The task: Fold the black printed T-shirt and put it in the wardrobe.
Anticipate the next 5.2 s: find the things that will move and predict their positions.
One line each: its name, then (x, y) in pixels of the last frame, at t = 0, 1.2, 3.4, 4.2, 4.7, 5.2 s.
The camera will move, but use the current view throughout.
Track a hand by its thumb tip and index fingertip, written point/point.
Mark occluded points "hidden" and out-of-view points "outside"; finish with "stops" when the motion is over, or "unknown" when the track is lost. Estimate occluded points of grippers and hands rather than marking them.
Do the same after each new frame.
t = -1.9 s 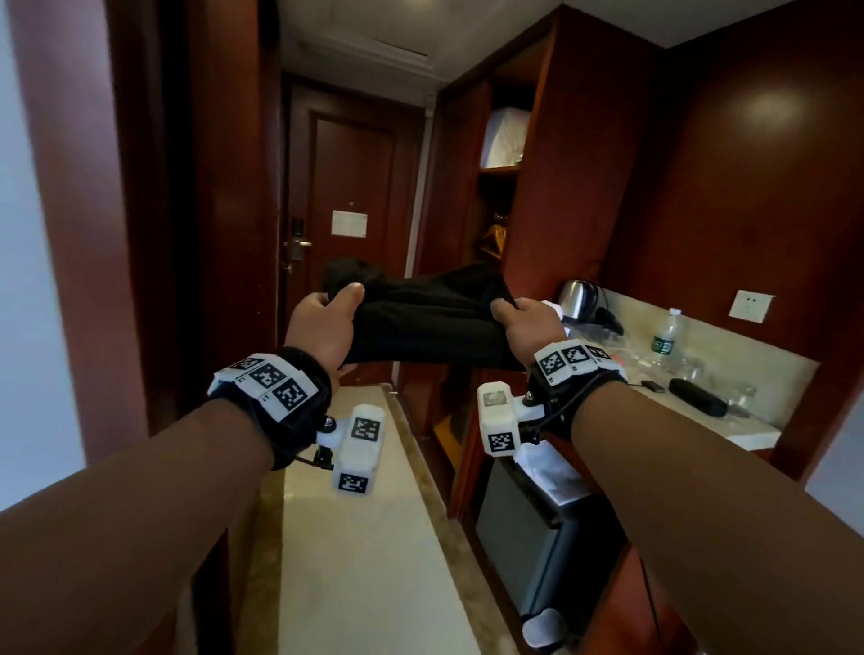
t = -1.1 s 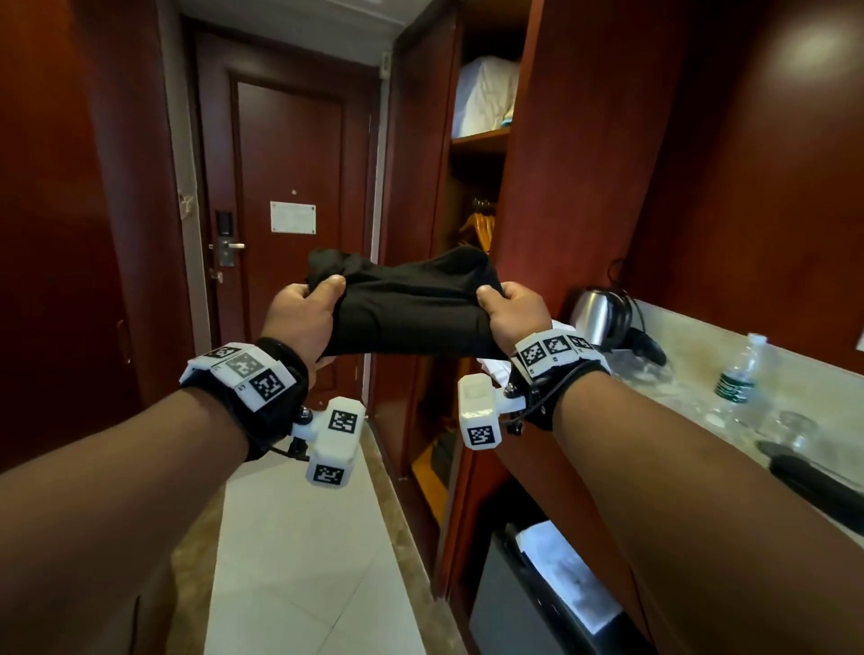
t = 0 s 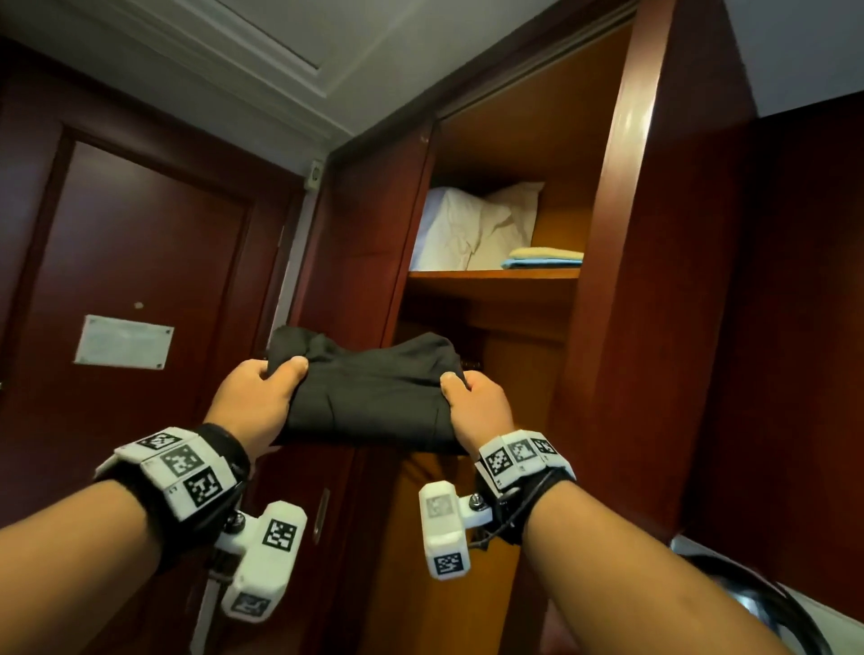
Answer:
black T-shirt: (369, 394) (385, 263) hidden (484, 250) (494, 254) (496, 255)
left hand: (307, 354)/(306, 390) (387, 252)/(386, 258) unknown
right hand: (449, 376)/(454, 399) (467, 249)/(466, 255) unknown

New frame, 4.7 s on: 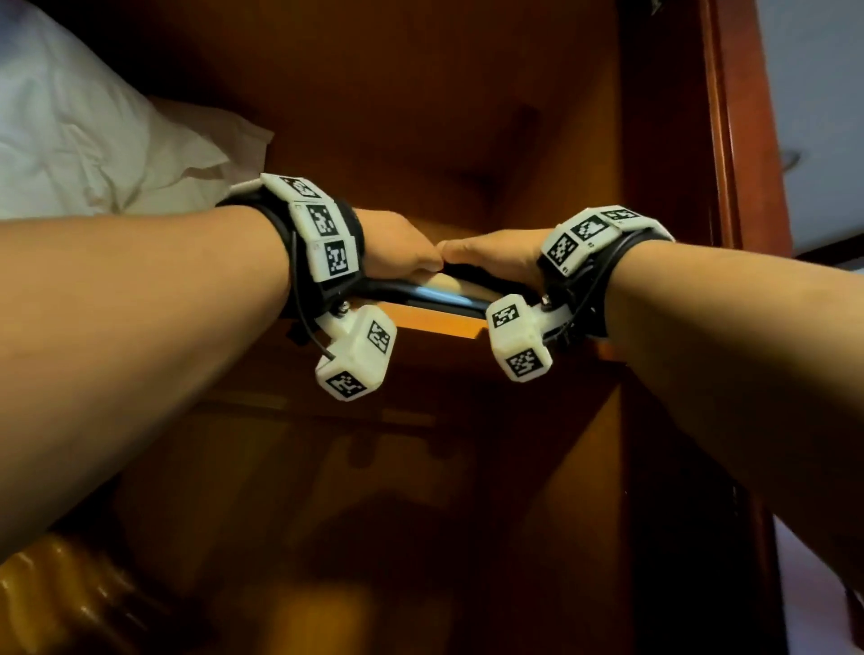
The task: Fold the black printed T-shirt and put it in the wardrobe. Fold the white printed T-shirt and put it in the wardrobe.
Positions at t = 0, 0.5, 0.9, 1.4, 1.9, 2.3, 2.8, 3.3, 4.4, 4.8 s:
black T-shirt: (473, 275) (471, 280) (454, 283) (449, 277) (448, 270) (561, 293) (561, 293) (561, 293) hidden hidden
left hand: (440, 256)/(432, 264) (446, 268)/(409, 284) (447, 311)/(430, 282) (399, 288)/(436, 258) (395, 290)/(431, 262) (403, 277)/(403, 264) (528, 308)/(545, 258) outside unknown
right hand: (434, 248)/(452, 283) (497, 258)/(527, 304) (478, 324)/(498, 305) (539, 322)/(526, 315) (522, 318)/(515, 311) (518, 307)/(537, 327) (562, 381)/(568, 344) outside unknown

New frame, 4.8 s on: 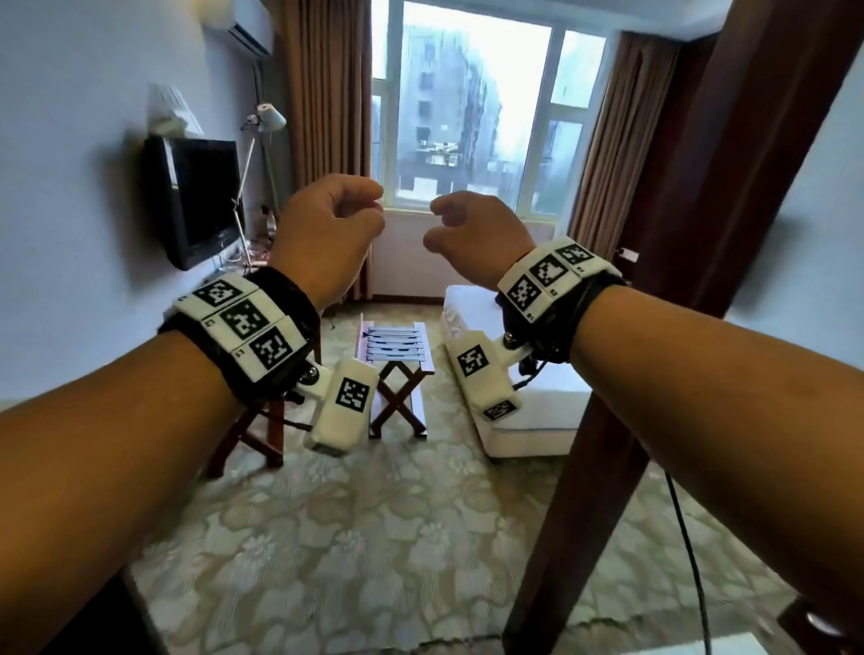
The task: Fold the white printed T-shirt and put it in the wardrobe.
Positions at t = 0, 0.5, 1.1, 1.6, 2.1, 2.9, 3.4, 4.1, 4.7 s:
left hand: (376, 217)/(382, 190) (459, 207)/(462, 195) (452, 203)/(457, 197) (455, 207)/(459, 202) (459, 207)/(462, 203) (496, 219)/(500, 217) (505, 223)/(508, 222) (513, 245)/(514, 246) (504, 282)/(507, 283)
right hand: (423, 236)/(427, 206) (475, 233)/(474, 219) (460, 223)/(463, 216) (469, 226)/(471, 221) (471, 224)/(471, 223) (504, 238)/(503, 241) (520, 244)/(522, 246) (518, 259)/(520, 261) (514, 286)/(517, 289)

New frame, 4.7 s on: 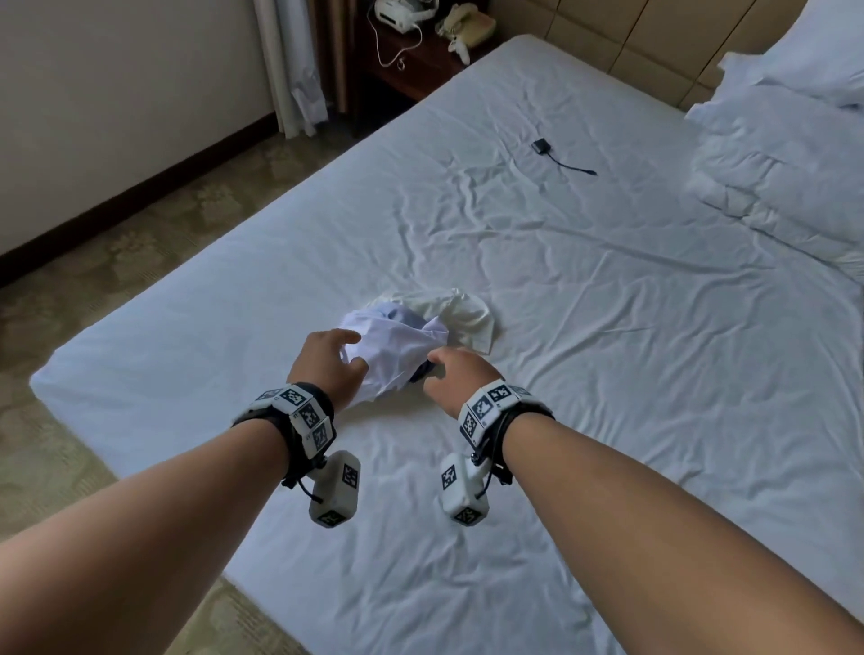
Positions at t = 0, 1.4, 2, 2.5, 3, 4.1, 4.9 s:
white and gray printed T-shirt: (389, 350) (419, 382) (464, 417) (471, 435) (466, 480) (447, 491) (493, 566)
left hand: (356, 360)/(357, 336) (420, 396)/(411, 387) (536, 485)/(514, 467) (505, 474)/(481, 436) (505, 567)/(486, 568) (436, 518)/(443, 496) (537, 566)/(523, 570)
right hand: (430, 381)/(429, 361) (471, 426)/(458, 419) (500, 450)/(500, 443) (551, 512)/(548, 514) (562, 576)/(560, 563) (461, 558)/(479, 545) (521, 599)/(526, 590)

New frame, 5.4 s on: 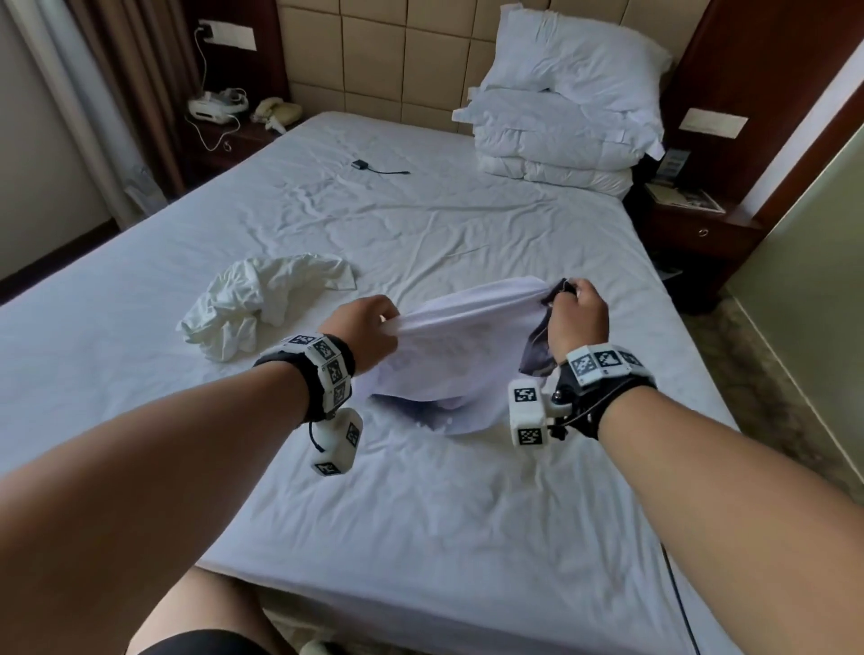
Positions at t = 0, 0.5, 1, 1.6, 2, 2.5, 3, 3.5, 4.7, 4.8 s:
white and gray printed T-shirt: (459, 354) (466, 351) (470, 354) (464, 374) (442, 396) (487, 396) (418, 452) (410, 434) (446, 404) (454, 403)
left hand: (390, 340)/(398, 327) (346, 295)/(346, 309) (375, 251)/(393, 272) (381, 298)/(380, 323) (448, 346)/(462, 343) (399, 400)/(402, 409) (395, 389)/(397, 395) (358, 330)/(360, 332) (372, 312)/(374, 302) (370, 302)/(382, 291)
right hand: (564, 297)/(550, 286) (622, 305)/(614, 289) (590, 347)/(572, 329) (584, 328)/(570, 351) (443, 359)/(460, 332) (569, 367)/(559, 373) (424, 444)/(417, 445) (467, 380)/(450, 368) (590, 336)/(573, 350) (606, 328)/(587, 345)

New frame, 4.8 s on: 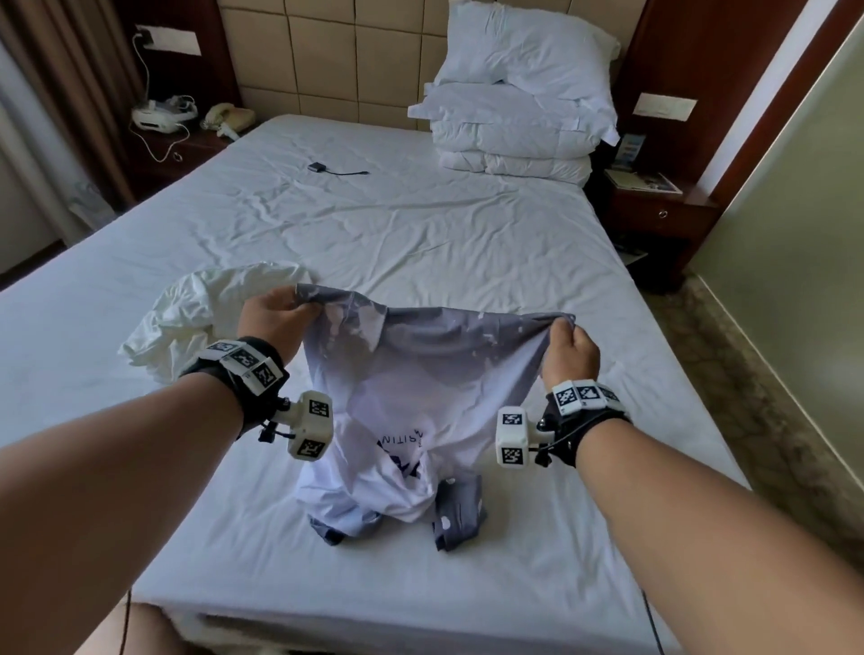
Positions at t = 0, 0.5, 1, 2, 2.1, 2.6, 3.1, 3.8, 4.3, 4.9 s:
white and gray printed T-shirt: (412, 405) (410, 366) (396, 387) (416, 389) (421, 394) (411, 406) (400, 413) (410, 404) (467, 346) (473, 308)
left hand: (317, 309)/(329, 296) (308, 278)/(326, 268) (352, 345)/(352, 340) (410, 459)/(402, 455) (423, 482)/(424, 475) (408, 354)/(412, 335) (428, 369)/(433, 345) (398, 340)/(411, 335) (381, 253)/(399, 239) (352, 211)/(358, 212)
right hand: (561, 316)/(544, 335) (538, 270)/(529, 288) (440, 377)/(442, 367) (540, 349)/(546, 382) (538, 354)/(536, 367) (445, 342)/(445, 341) (412, 387)/(412, 353) (455, 408)/(452, 407) (540, 354)/(531, 358) (626, 255)/(622, 244)

